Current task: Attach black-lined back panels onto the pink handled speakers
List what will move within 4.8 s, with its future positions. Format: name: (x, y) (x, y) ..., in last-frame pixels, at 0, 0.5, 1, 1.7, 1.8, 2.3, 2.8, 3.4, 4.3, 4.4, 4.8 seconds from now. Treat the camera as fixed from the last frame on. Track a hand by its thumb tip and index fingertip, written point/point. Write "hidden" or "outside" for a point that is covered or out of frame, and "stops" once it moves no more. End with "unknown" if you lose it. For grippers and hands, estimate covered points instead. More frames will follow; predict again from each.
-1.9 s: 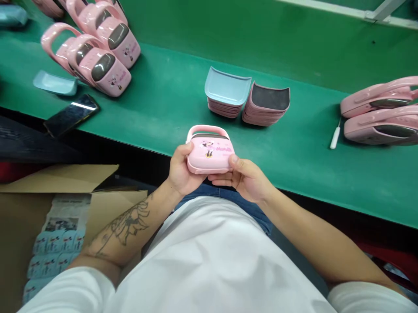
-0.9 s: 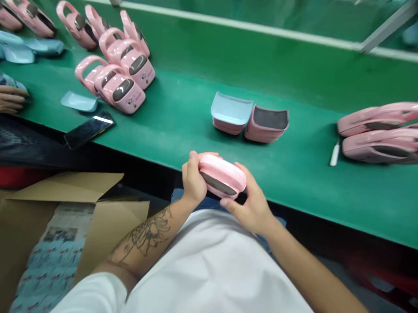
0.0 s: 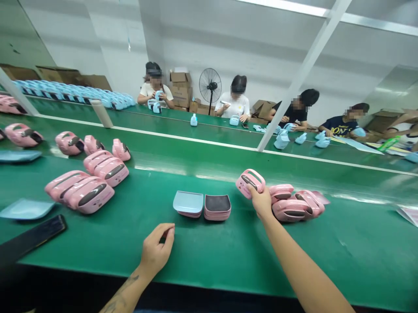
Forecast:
pink handled speaker: (250, 183) (243, 166) (252, 172) stops
pink handled speaker: (121, 150) (121, 150) (121, 150) (121, 150) (121, 150) (130, 149) (144, 182) (176, 258) (194, 260) (195, 260) (195, 265)
black-lined pink panel: (217, 203) (217, 203) (224, 205) (254, 211) (258, 205) (261, 201) (267, 206) (218, 267) (204, 275) (205, 275) (202, 281)
left hand: (173, 228)/(177, 225) (198, 236)/(204, 230) (214, 211)/(215, 213) (214, 207)/(218, 192) (172, 161)/(167, 152) (149, 141)/(143, 141) unknown
right hand: (252, 183)/(255, 183) (246, 167)/(250, 168) (249, 206)/(250, 202) (275, 205)/(244, 198) (278, 201)/(249, 193) (280, 197)/(254, 189) (287, 203)/(257, 193) (234, 266)/(215, 240) (191, 298)/(205, 244) (190, 300)/(205, 245) (198, 308)/(205, 252)

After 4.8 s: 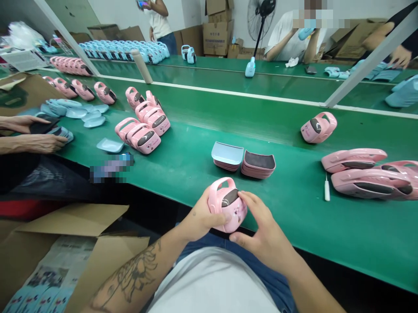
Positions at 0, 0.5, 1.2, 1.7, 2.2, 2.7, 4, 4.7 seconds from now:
pink handled speaker: (226, 204) (231, 208) (232, 203) (234, 203) (234, 207) (234, 206) (232, 199) (226, 195)
black-lined pink panel: (235, 216) (238, 221) (238, 214) (242, 214) (241, 219) (240, 217) (236, 205) (228, 198)
left hand: (235, 218)/(232, 183) (234, 215)/(235, 192) (239, 202)/(241, 189) (239, 208)/(241, 189) (241, 220)/(237, 194) (245, 219)/(241, 191) (233, 191)/(237, 188) (222, 185)/(231, 183)
right hand: (229, 233)/(237, 195) (236, 236)/(234, 210) (234, 226)/(232, 201) (240, 224)/(234, 196) (239, 232)/(237, 203) (238, 232)/(236, 201) (238, 217)/(236, 191) (241, 195)/(226, 206)

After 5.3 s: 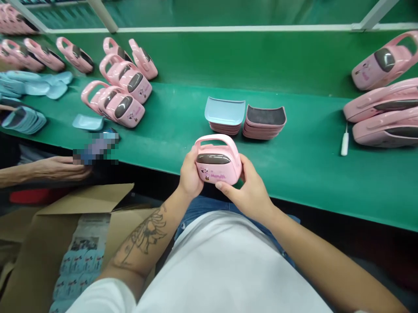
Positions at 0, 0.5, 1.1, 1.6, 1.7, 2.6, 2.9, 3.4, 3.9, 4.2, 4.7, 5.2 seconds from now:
pink handled speaker: (217, 161) (218, 168) (245, 163) (298, 149) (358, 60) (332, 56) stops
pink handled speaker: (144, 59) (144, 59) (144, 59) (144, 59) (144, 59) (144, 59) (144, 59) (144, 59) (144, 61) (144, 62) (199, 169) (223, 177)
black-lined pink panel: (216, 174) (214, 183) (242, 178) (283, 165) (326, 80) (316, 68) stops
black-lined pink panel: (266, 116) (266, 116) (266, 116) (266, 116) (266, 116) (266, 118) (276, 117) (276, 155) (256, 164) (258, 168) (223, 173) (232, 190)
left hand: (196, 144)/(212, 147) (182, 146)/(209, 153) (242, 166)/(233, 143) (249, 168)/(247, 132) (236, 149)/(245, 143) (252, 129)/(250, 129) (257, 123)/(255, 126) (205, 122)/(206, 106) unknown
right hand: (216, 183)/(226, 154) (219, 190)/(227, 157) (249, 171)/(252, 151) (293, 154)/(307, 128) (338, 72)/(361, 56) (328, 89)/(338, 82) (303, 136)/(297, 139) (315, 142)/(269, 134) (278, 149)/(247, 150) (279, 155)/(248, 152) (213, 185)/(229, 149) (222, 201)/(239, 163)

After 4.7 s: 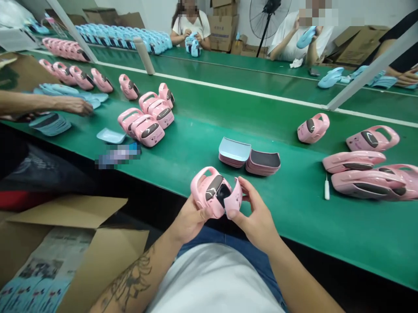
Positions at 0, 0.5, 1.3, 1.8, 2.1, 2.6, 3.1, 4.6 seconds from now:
pink handled speaker: (210, 192) (230, 204) (234, 208) (234, 207) (235, 206) (237, 205) (235, 204) (226, 193)
black-lined pink panel: (233, 199) (240, 216) (245, 219) (242, 220) (239, 218) (242, 217) (241, 216) (228, 198)
left hand: (212, 207)/(209, 176) (238, 223)/(232, 184) (249, 229)/(240, 187) (241, 217)/(239, 189) (237, 208)/(238, 193) (242, 207)/(246, 191) (241, 209)/(243, 190) (216, 184)/(230, 184)
right hand: (227, 209)/(238, 179) (231, 225)/(245, 192) (232, 233)/(247, 196) (238, 237)/(244, 204) (239, 233)/(236, 212) (243, 229)/(236, 211) (239, 229)/(238, 202) (247, 199)/(234, 203)

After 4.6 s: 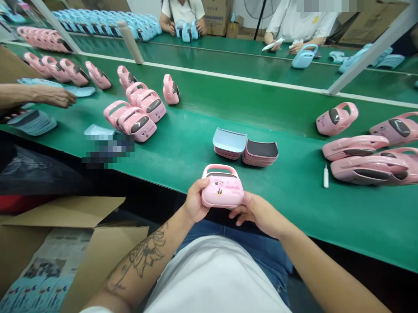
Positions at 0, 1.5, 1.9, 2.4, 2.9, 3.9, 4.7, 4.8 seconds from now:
pink handled speaker: (221, 187) (231, 194) (238, 195) (244, 197) (243, 200) (247, 197) (272, 203) (273, 205)
black-lined pink panel: (223, 191) (234, 204) (239, 206) (243, 209) (242, 212) (255, 209) (270, 217) (270, 218)
left hand: (210, 178)/(225, 178) (230, 208)/(229, 172) (242, 216)/(244, 181) (251, 219)/(250, 182) (247, 220)/(249, 182) (241, 215)/(243, 179) (263, 223)/(268, 186) (264, 224)/(266, 188)
right hand: (242, 192)/(230, 197) (238, 211)/(248, 180) (244, 215)/(247, 180) (250, 214)/(248, 182) (250, 214)/(252, 184) (268, 209)/(266, 184) (271, 224)/(282, 192) (265, 221)/(280, 192)

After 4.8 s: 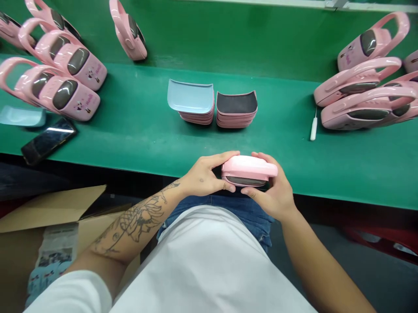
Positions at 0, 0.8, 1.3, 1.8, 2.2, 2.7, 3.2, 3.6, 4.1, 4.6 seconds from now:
pink handled speaker: (248, 171) (244, 173) (267, 147) (293, 25) (300, 31) (322, 24) stops
pink handled speaker: (128, 31) (128, 31) (128, 31) (128, 31) (128, 31) (128, 31) (128, 31) (128, 31) (128, 31) (142, 17)
black-lined pink panel: (246, 185) (234, 188) (245, 157) (278, 40) (286, 42) (308, 35) stops
black-lined pink panel: (236, 103) (236, 103) (236, 103) (236, 103) (236, 103) (236, 103) (236, 103) (238, 97) (308, 84) (295, 81)
left hand: (238, 194)/(241, 154) (228, 150)/(244, 155) (155, 136)/(187, 128) (153, 107)/(156, 108) (154, 106)/(158, 105) (167, 113)/(156, 91) (227, 122)/(229, 120) (231, 110)/(232, 114) (270, 71)/(296, 31) (163, 28)/(142, 14)
right hand: (241, 189)/(257, 156) (238, 185)/(257, 161) (259, 157)/(281, 137) (282, 23)/(299, 22) (291, 38)/(303, 36) (256, 92)/(252, 101) (261, 97)/(254, 104) (285, 91)/(270, 101) (353, 73)/(293, 65) (332, 72)/(286, 67)

